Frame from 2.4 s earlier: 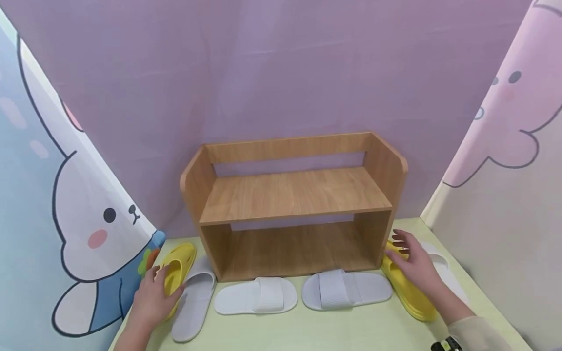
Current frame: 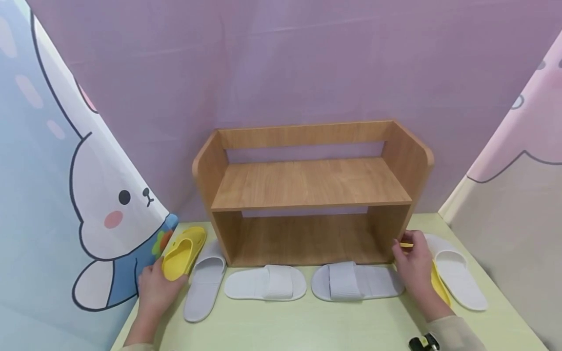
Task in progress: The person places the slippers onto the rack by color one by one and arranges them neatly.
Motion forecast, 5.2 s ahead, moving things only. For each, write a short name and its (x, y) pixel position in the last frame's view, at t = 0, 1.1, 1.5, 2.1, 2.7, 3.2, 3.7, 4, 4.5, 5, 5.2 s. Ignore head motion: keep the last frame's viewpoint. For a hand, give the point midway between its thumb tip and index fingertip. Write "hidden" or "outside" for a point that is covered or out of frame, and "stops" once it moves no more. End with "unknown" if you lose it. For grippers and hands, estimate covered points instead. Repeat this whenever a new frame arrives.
yellow rubber slipper: (184, 252) (184, 234) (183, 229) (173, 216) (163, 200) (157, 187) (157, 174) (174, 170) (210, 170) (237, 170) (242, 173)
left hand: (170, 268) (171, 246) (170, 242) (158, 230) (148, 217) (141, 207) (140, 194) (154, 191) (188, 188) (217, 185) (222, 186)

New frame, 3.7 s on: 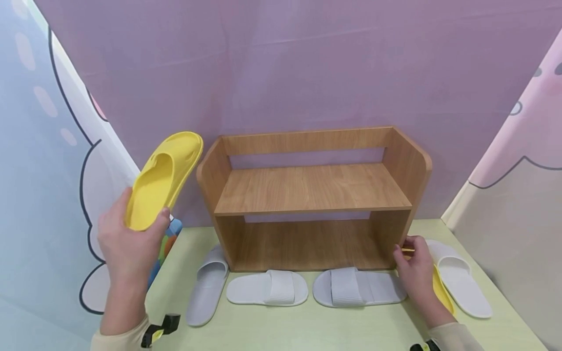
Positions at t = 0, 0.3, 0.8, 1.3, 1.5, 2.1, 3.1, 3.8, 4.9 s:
yellow rubber slipper: (163, 179) (178, 175) (211, 174) (237, 175) (241, 177) (244, 182) (248, 185) stops
left hand: (147, 199) (160, 196) (193, 192) (220, 190) (225, 191) (231, 196) (237, 197) (242, 198) (242, 200)

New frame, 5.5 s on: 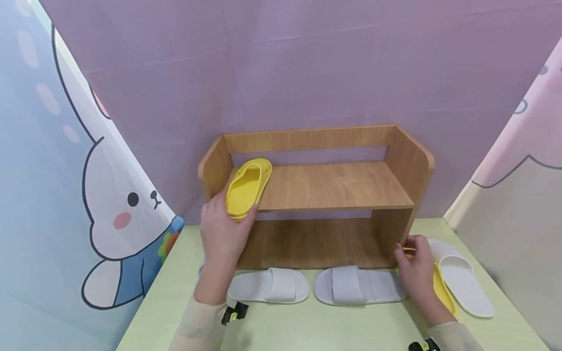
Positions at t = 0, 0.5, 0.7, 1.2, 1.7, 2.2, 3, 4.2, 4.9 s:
yellow rubber slipper: (437, 282) (437, 282) (437, 282) (437, 282) (437, 282) (437, 282) (437, 282) (437, 282) (416, 268)
left hand: (240, 200) (224, 204) (212, 209) (209, 224) (219, 232) (223, 235) stops
right hand: (400, 243) (400, 242) (400, 243) (400, 243) (400, 242) (400, 242) (400, 243) (423, 281) (426, 286)

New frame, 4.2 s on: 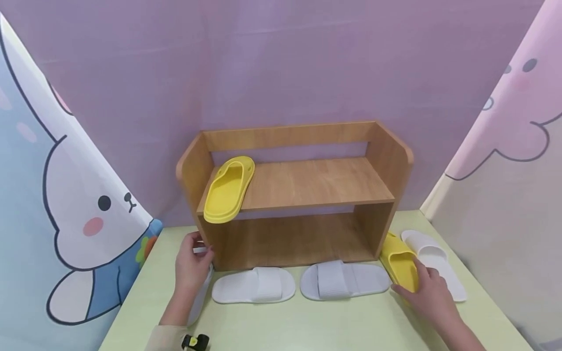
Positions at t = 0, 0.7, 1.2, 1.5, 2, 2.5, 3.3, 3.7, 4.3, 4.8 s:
yellow rubber slipper: (400, 263) (401, 263) (404, 256) (409, 248) (416, 230) (421, 213) (428, 190) (433, 179) (440, 167) (431, 165)
right hand: (405, 272) (407, 277) (410, 267) (413, 260) (420, 245) (424, 229) (432, 212) (437, 203) (446, 196) (443, 194)

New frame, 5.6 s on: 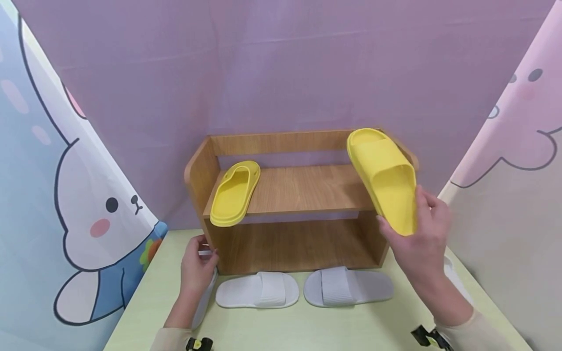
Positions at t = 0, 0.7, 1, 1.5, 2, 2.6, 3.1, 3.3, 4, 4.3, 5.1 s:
yellow rubber slipper: (385, 178) (341, 188) (327, 188) (303, 185) (294, 185) (288, 183) (286, 185) (283, 187) (278, 192) (275, 191) (269, 192)
right hand: (397, 205) (353, 208) (340, 205) (313, 198) (305, 196) (295, 193) (290, 199) (287, 204) (276, 210) (273, 210) (266, 210)

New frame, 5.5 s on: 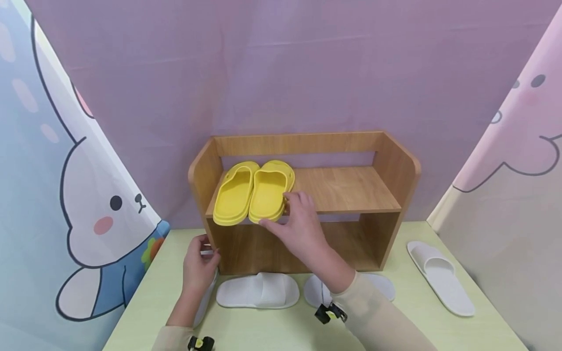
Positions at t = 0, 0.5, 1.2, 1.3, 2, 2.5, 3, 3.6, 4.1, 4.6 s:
right hand: (269, 210) (280, 212) (312, 239) (317, 242) (344, 258) (358, 265) (364, 269) (365, 278) (365, 287) (365, 290)

